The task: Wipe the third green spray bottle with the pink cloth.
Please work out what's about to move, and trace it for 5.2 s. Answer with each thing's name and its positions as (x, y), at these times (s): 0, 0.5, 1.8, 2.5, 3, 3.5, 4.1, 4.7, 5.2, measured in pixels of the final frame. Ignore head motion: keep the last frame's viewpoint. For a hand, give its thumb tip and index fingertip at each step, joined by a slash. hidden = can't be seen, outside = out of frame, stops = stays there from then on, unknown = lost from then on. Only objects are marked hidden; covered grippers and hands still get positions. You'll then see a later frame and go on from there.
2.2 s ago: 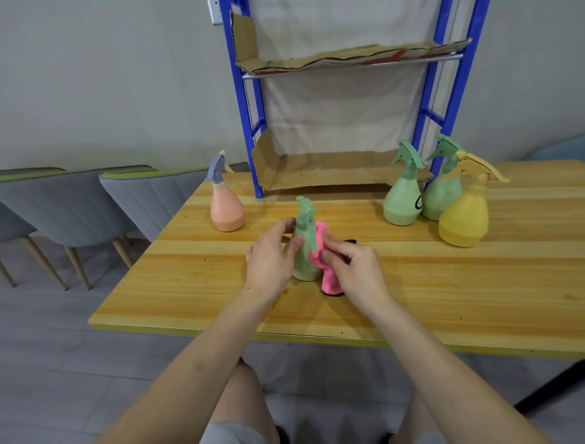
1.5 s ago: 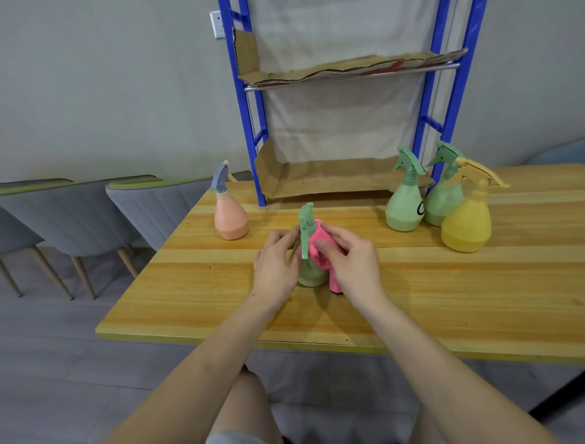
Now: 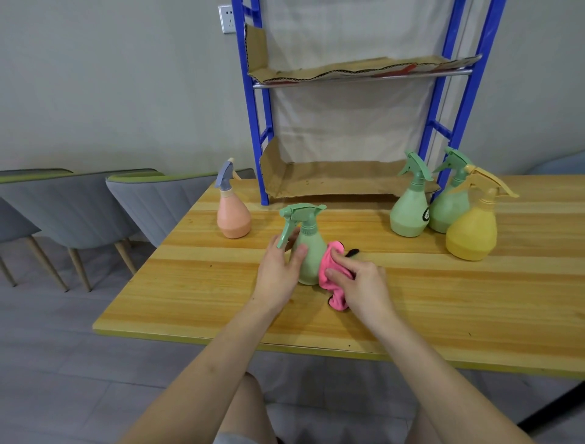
green spray bottle: (310, 251) (311, 252) (311, 253) (311, 251) (311, 250) (312, 252) (302, 217) (313, 211) (328, 211)
pink cloth with black trim: (334, 275) (333, 271) (340, 281) (335, 272) (333, 267) (348, 276) (339, 236) (344, 248) (356, 253)
left hand: (303, 243)/(297, 227) (307, 245)/(299, 228) (309, 242)/(303, 226) (316, 234)/(306, 227) (310, 235)/(304, 228) (310, 229)/(305, 227) (269, 197)/(284, 197) (275, 190)/(304, 189) (298, 174)/(310, 184)
right hand: (326, 272)/(332, 251) (329, 262)/(330, 245) (333, 274)/(334, 256) (328, 268)/(330, 245) (324, 253)/(324, 233) (342, 255)/(338, 241) (327, 242)/(332, 209) (342, 236)/(349, 208) (368, 222)/(360, 207)

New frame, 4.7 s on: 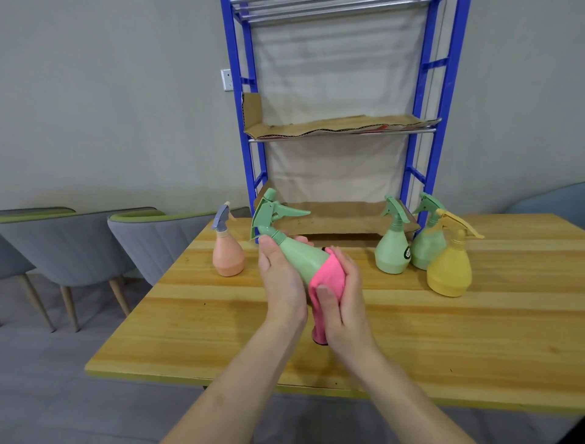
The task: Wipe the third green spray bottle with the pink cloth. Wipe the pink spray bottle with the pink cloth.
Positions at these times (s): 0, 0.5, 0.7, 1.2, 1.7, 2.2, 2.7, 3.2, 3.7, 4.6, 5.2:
green spray bottle: (299, 254) (311, 254) (309, 249) (312, 245) (310, 250) (307, 256) (313, 277) (317, 285) (364, 278) (395, 257) (395, 257)
pink cloth with black trim: (326, 287) (337, 292) (332, 279) (335, 281) (339, 287) (338, 297) (329, 289) (344, 292) (418, 294) (427, 293) (280, 265)
left hand: (264, 235)/(291, 234) (284, 223)/(296, 229) (294, 226)/(296, 228) (292, 230)/(298, 229) (308, 241)/(307, 229) (304, 248)/(291, 230) (308, 255)/(309, 240) (309, 260)/(320, 261) (365, 259)/(360, 257) (378, 260)/(366, 253) (221, 248)/(219, 242)
right hand: (323, 277)/(330, 250) (346, 264)/(340, 250) (326, 272)/(340, 242) (339, 261)/(345, 238) (348, 253)/(342, 242) (338, 269)/(336, 254) (317, 257)/(307, 258) (335, 259)/(325, 256) (422, 264)/(412, 258) (435, 262)/(424, 254) (280, 236)/(272, 234)

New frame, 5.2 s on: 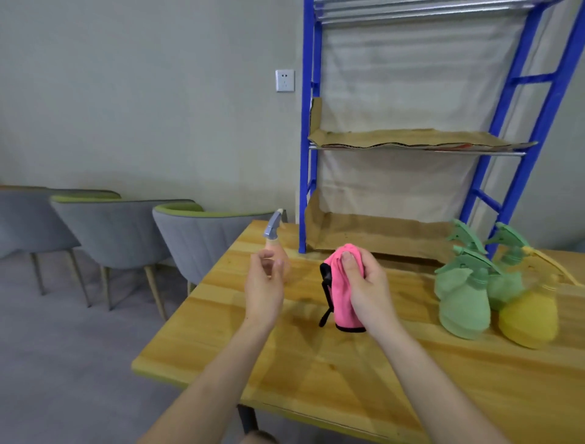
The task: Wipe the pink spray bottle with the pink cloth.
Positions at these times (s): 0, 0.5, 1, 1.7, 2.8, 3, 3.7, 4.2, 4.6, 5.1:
pink cloth with black trim: (343, 288) (345, 278) (374, 284) (419, 296) (395, 292) (415, 304) (409, 304) (442, 320) (401, 277) (389, 305)
pink spray bottle: (276, 255) (276, 256) (326, 295) (370, 319) (374, 334) (374, 334) (374, 334) (374, 335) stops
left hand: (276, 259)/(273, 253) (274, 238)/(268, 230) (328, 278)/(321, 267) (366, 300)/(359, 289) (353, 279)/(359, 278) (350, 279)/(356, 277) (351, 279)/(358, 278) (351, 280)/(358, 279) (352, 284)/(357, 282) (358, 282)/(358, 283)
right hand: (345, 256)/(336, 254) (346, 245)/(349, 250) (377, 261)/(373, 252) (419, 268)/(407, 254) (360, 271)/(374, 277) (379, 281)/(392, 286) (376, 278)/(390, 285) (413, 295)/(420, 297) (393, 257)/(389, 250) (371, 298)/(369, 282)

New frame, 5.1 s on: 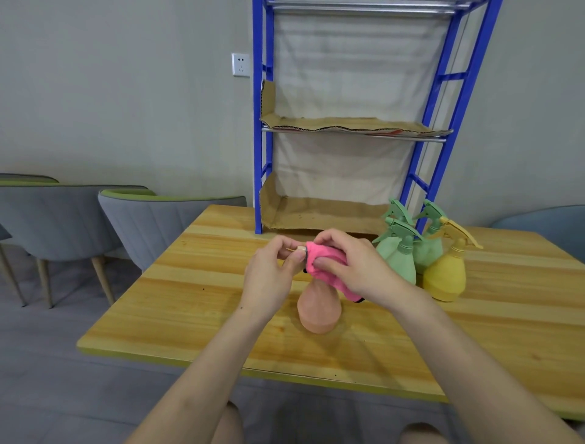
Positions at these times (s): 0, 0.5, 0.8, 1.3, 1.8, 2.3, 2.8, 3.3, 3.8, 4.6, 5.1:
pink cloth with black trim: (328, 266) (322, 263) (320, 260) (320, 261) (332, 267) (335, 270) (330, 264) (345, 274) (343, 278) (347, 284) (349, 279)
left hand: (302, 248)/(302, 249) (303, 248)/(302, 251) (303, 249)/(302, 254) (303, 249)/(300, 255) (300, 250)/(300, 255) (302, 251)/(299, 256) (302, 251)/(300, 257) (301, 251)/(298, 256) (302, 249)/(298, 255) (300, 240)/(304, 240) (320, 247)/(312, 237)
right hand: (313, 262)/(312, 247) (318, 258)/(308, 248) (308, 268)/(311, 252) (313, 268)/(314, 249) (327, 267)/(316, 243) (320, 269)/(318, 254) (317, 269)/(317, 253) (333, 270)/(323, 251) (333, 262)/(324, 250) (334, 268)/(329, 255) (341, 257)/(335, 248)

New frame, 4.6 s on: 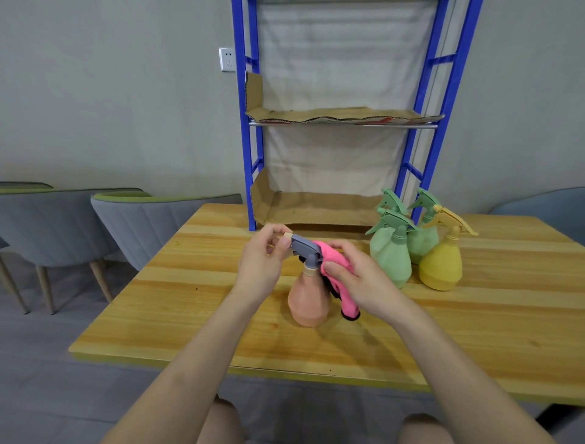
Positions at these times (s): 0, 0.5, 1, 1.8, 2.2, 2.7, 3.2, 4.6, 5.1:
pink cloth with black trim: (338, 277) (340, 272) (342, 275) (325, 269) (321, 276) (321, 284) (319, 291) (328, 291) (319, 294)
left hand: (289, 235)/(293, 235) (309, 241)/(302, 231) (296, 244)/(313, 239) (304, 243)/(317, 238) (305, 243)/(322, 237) (305, 241)/(321, 238) (304, 241)/(318, 241) (303, 241)/(315, 250) (303, 239)/(307, 259)
right hand: (325, 262)/(319, 249) (331, 251)/(325, 241) (352, 248)/(346, 242) (324, 249)/(322, 237) (318, 259)/(316, 247) (317, 270)/(315, 257) (315, 271)/(312, 261) (319, 259)/(315, 263) (316, 265)/(315, 270)

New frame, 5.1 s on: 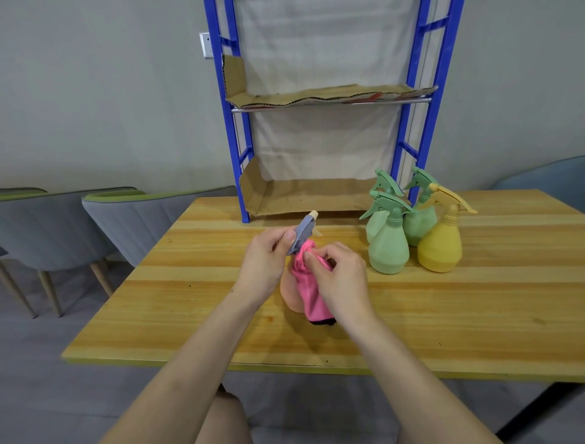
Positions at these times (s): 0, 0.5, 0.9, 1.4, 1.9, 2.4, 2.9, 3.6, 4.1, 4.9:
pink cloth with black trim: (312, 284) (343, 271) (331, 262) (331, 268) (337, 274) (339, 288) (318, 281) (315, 293) (311, 294) (319, 303)
left hand: (291, 228)/(297, 249) (301, 228)/(311, 226) (297, 227)/(303, 229) (295, 228)/(300, 226) (294, 227)/(300, 225) (298, 230)/(301, 231) (302, 253)/(301, 250) (291, 252)/(291, 258) (294, 250)/(293, 252) (289, 252)/(289, 255)
right hand: (307, 254)/(307, 260) (345, 243)/(341, 240) (331, 239)/(324, 229) (329, 242)/(325, 253) (331, 244)/(335, 262) (336, 262)/(338, 251) (324, 257)/(319, 243) (314, 279)/(311, 261) (307, 276)/(307, 260) (316, 296)/(315, 277)

